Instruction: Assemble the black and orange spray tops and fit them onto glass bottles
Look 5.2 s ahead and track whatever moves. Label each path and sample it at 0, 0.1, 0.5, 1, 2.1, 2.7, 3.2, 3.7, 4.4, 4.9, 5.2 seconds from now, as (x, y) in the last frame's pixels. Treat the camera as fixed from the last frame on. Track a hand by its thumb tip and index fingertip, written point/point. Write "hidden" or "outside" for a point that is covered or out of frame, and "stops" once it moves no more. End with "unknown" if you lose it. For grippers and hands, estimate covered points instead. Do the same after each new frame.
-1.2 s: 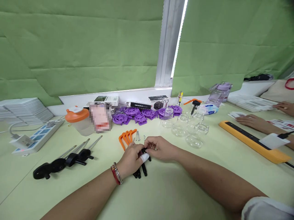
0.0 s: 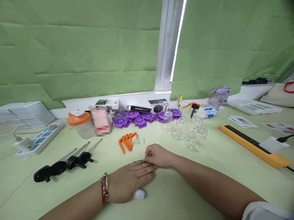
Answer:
bunch of black plastic nozzles: (138, 163) (138, 163) (146, 157) (158, 143) (150, 152) (150, 140) (150, 135) (150, 140) stops
black spray cap with metal tube: (85, 158) (85, 158) (85, 158) (85, 158) (85, 158) (85, 158) (85, 158) (85, 158) (88, 161) (101, 161) (125, 165)
left hand: (147, 195)/(158, 177) (146, 203)/(159, 176) (159, 193)/(165, 167) (173, 167)/(173, 148) (146, 176)/(150, 159) (136, 162)/(140, 152) (135, 161)/(139, 153) (97, 141)/(95, 142) (95, 149)/(97, 149) (110, 151)/(114, 151) (135, 159)/(136, 160)
right hand: (144, 161)/(147, 160) (144, 160)/(147, 160) (151, 150)/(153, 152) (160, 136)/(161, 139) (150, 148)/(149, 138) (153, 140)/(150, 132) (151, 139)/(150, 131) (151, 139)/(152, 129) (153, 139)/(155, 135) (151, 139)/(150, 132) (141, 153)/(141, 154)

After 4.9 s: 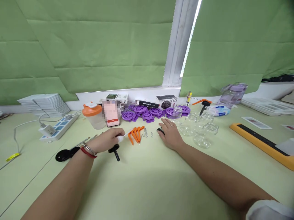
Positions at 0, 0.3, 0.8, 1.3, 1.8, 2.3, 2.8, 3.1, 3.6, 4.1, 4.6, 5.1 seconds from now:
black spray cap with metal tube: (114, 148) (136, 153) (126, 132) (125, 131) (130, 132) (137, 135) (144, 139) (146, 142) (146, 144) (136, 133) stops
orange trigger lever: (140, 131) (140, 131) (140, 131) (138, 130) (154, 128) (159, 130) (155, 135) (152, 139) (151, 141) (139, 130) stops
left hand: (121, 140)/(125, 140) (144, 149)/(146, 150) (134, 132)/(130, 131) (132, 130)/(129, 128) (136, 133)/(134, 129) (141, 139)/(139, 132) (148, 146)/(146, 135) (151, 149)/(150, 137) (150, 150)/(152, 138) (138, 133)/(138, 126) stops
right hand: (159, 133)/(158, 126) (149, 145)/(149, 146) (151, 123)/(149, 128) (140, 134)/(142, 134) (153, 127)/(154, 130) (162, 132)/(162, 135) (160, 137)/(158, 139) (158, 140)/(156, 142) (156, 141)/(155, 144) (151, 145)/(145, 143) (144, 150)/(139, 147) (143, 147)/(140, 145)

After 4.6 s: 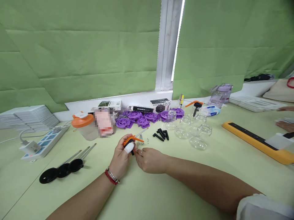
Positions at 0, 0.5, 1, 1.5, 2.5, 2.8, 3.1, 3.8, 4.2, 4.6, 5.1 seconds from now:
black spray cap with metal tube: (130, 144) (129, 144) (129, 145) (134, 149) (143, 161) (143, 160) (145, 164) (145, 163) (149, 172) (140, 153) (133, 147)
orange trigger lever: (134, 139) (134, 139) (133, 139) (138, 143) (149, 155) (149, 154) (152, 159) (152, 159) (148, 151) (144, 144) (136, 137)
small metal pin: (138, 149) (139, 150) (140, 151) (141, 151) (142, 149) (142, 150) (143, 152) (143, 157) (143, 160) (143, 163) (138, 154)
left hand: (133, 143)/(133, 135) (133, 143)/(132, 135) (133, 143)/(132, 136) (138, 149)/(138, 139) (150, 165)/(151, 160) (149, 163)/(151, 157) (149, 167)/(152, 160) (147, 160)/(152, 149) (154, 172)/(154, 167) (144, 153)/(146, 151) (136, 144)/(138, 143)
right hand: (141, 160)/(135, 157) (140, 156)/(137, 154) (142, 165)/(141, 166) (143, 164)/(140, 168) (145, 143)/(145, 141) (145, 144)/(144, 143) (144, 146)/(143, 146) (147, 169)/(138, 163) (151, 170)/(143, 173) (160, 129)/(158, 131) (158, 136)/(160, 138)

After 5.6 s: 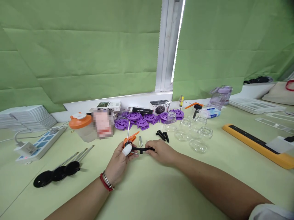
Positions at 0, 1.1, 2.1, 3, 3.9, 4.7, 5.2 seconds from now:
black spray cap with metal tube: (129, 147) (130, 150) (132, 144) (134, 148) (142, 174) (140, 171) (140, 173)
orange trigger lever: (132, 137) (134, 139) (133, 152) hidden (129, 182) (127, 180) (127, 180)
black plastic nozzle: (146, 149) (140, 155) (142, 163) (141, 167) (140, 165) (137, 165) hidden
left hand: (133, 146)/(134, 143) (137, 152)/(132, 141) (146, 177)/(131, 135) (146, 176)/(136, 140) (141, 160)/(148, 160) (140, 157)/(144, 159) (141, 160)/(143, 162)
right hand: (148, 151)/(146, 152) (145, 158)/(135, 149) (140, 161)/(141, 169) (140, 162)/(138, 170) (149, 145)/(146, 147) (145, 161)/(142, 159) (142, 172)/(141, 165)

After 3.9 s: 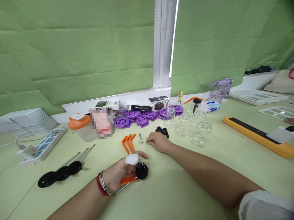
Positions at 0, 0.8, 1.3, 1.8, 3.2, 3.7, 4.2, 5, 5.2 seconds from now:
left hand: (140, 158)/(147, 157) (139, 154)/(143, 156) (140, 158)/(142, 159) (141, 159)/(143, 159) (140, 158)/(142, 160) (140, 159)/(143, 158) (139, 157)/(143, 159) (139, 158)/(141, 160) (139, 158)/(141, 160)
right hand: (148, 142)/(146, 144) (144, 158)/(141, 156) (141, 169)/(140, 162) (140, 170)/(140, 164) (142, 172)/(142, 164) (142, 171)/(143, 163) (143, 170)/(143, 164) stops

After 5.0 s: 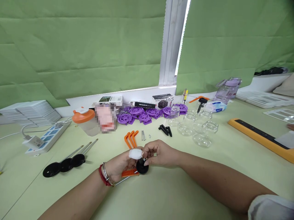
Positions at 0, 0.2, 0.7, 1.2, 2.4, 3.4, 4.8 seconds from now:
black spray cap with metal tube: (142, 166) (142, 166) (143, 166) (142, 165) (142, 159) (132, 143) (96, 154)
orange trigger lever: (130, 173) (129, 172) (130, 172) (130, 172) (130, 169) (133, 135) (103, 146)
black plastic nozzle: hidden hidden hidden hidden (136, 150) (143, 150) (108, 160)
left hand: (143, 154)/(145, 156) (143, 155)/(144, 156) (143, 155)/(145, 157) (143, 153)/(147, 156) (135, 142)/(146, 146) (137, 145)/(134, 135) (81, 149)/(78, 150)
right hand: (145, 167)/(145, 160) (145, 167)/(144, 160) (145, 167)/(143, 160) (145, 167)/(144, 160) (145, 155)/(147, 152) (148, 154)/(150, 154) (140, 155)/(134, 147)

